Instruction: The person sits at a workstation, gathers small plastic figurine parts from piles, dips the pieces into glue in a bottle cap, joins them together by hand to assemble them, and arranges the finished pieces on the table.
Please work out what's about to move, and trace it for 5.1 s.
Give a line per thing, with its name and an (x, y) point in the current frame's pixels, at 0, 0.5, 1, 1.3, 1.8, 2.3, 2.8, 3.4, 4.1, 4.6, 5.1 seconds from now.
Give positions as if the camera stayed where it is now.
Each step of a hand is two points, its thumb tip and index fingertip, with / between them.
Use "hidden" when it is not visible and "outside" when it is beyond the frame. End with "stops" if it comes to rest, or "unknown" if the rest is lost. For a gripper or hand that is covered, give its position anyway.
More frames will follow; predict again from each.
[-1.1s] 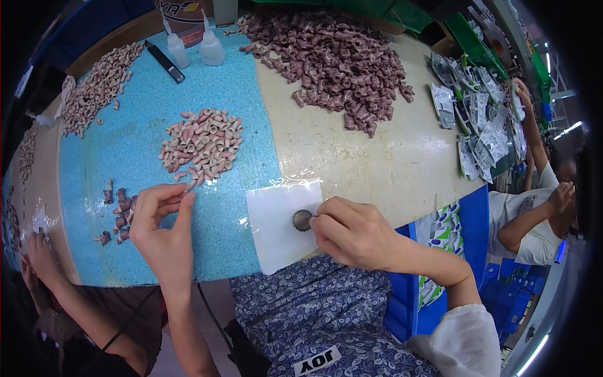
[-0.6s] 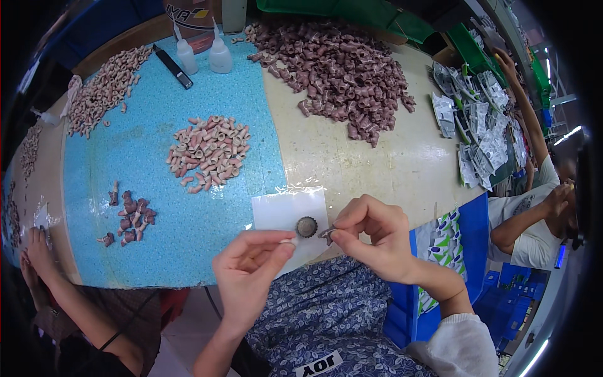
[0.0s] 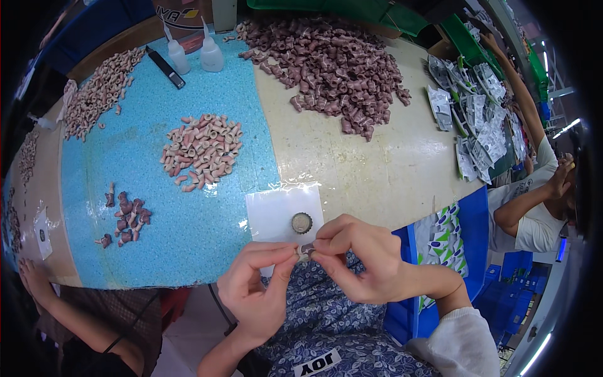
small pale pink figurine part: (301, 254) (286, 242) (295, 247) (169, 229) hidden hidden hidden hidden hidden hidden hidden
small mauve figurine body: (308, 249) (299, 241) (301, 243) (175, 220) hidden hidden hidden hidden hidden hidden hidden
small mauve figurine body: hidden hidden hidden (305, 100) (313, 130) (313, 226) (310, 225) (315, 239) (273, 235) (292, 255) (243, 236)
small pale pink figurine part: hidden hidden hidden hidden hidden (220, 237) (280, 248) (302, 244) (269, 249) (288, 258) (235, 244)
left hand: (293, 257)/(286, 250) (282, 248)/(275, 244) (291, 254)/(284, 254) (171, 237)/(167, 235) (188, 202)/(185, 193) (223, 241)/(220, 226) (280, 254)/(271, 238) (297, 252)/(292, 241) (260, 248)/(258, 237) (283, 262)/(275, 256) (223, 251)/(211, 243)
right hand: (318, 255)/(327, 250) (305, 252)/(322, 239) (301, 244)/(304, 243) (319, 109)/(313, 97) (320, 139)/(316, 127) (322, 232)/(322, 227) (321, 235)/(321, 230) (324, 242)/(335, 236) (312, 234)/(318, 228) (283, 254)/(297, 253) (286, 237)/(301, 234)

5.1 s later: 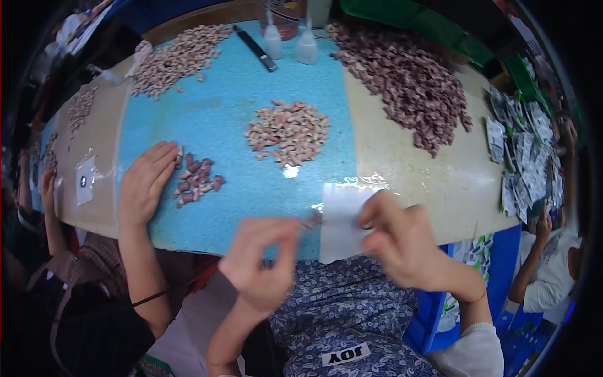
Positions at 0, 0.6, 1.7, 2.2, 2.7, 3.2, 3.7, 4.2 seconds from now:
small mauve figurine body: hidden (386, 110) (398, 161) (374, 227) (371, 223) (374, 227) (376, 242) (365, 249)
small pale pink figurine part: hidden hidden hidden (330, 239) (347, 245) (349, 240) (364, 244) (357, 253)
left hand: (289, 231)/(283, 220) (202, 168)/(197, 159) (276, 101)/(280, 89) (330, 245)/(330, 230) (342, 250)/(345, 240) (344, 245)/(345, 236) (357, 250)/(355, 238) (353, 257)/(348, 253)
right hand: (357, 226)/(368, 227) (392, 105)/(398, 105) (401, 166)/(405, 157) (380, 235)/(384, 230) (378, 230)/(382, 226) (377, 234)/(385, 228) (382, 245)/(393, 239) (370, 252)/(381, 252)

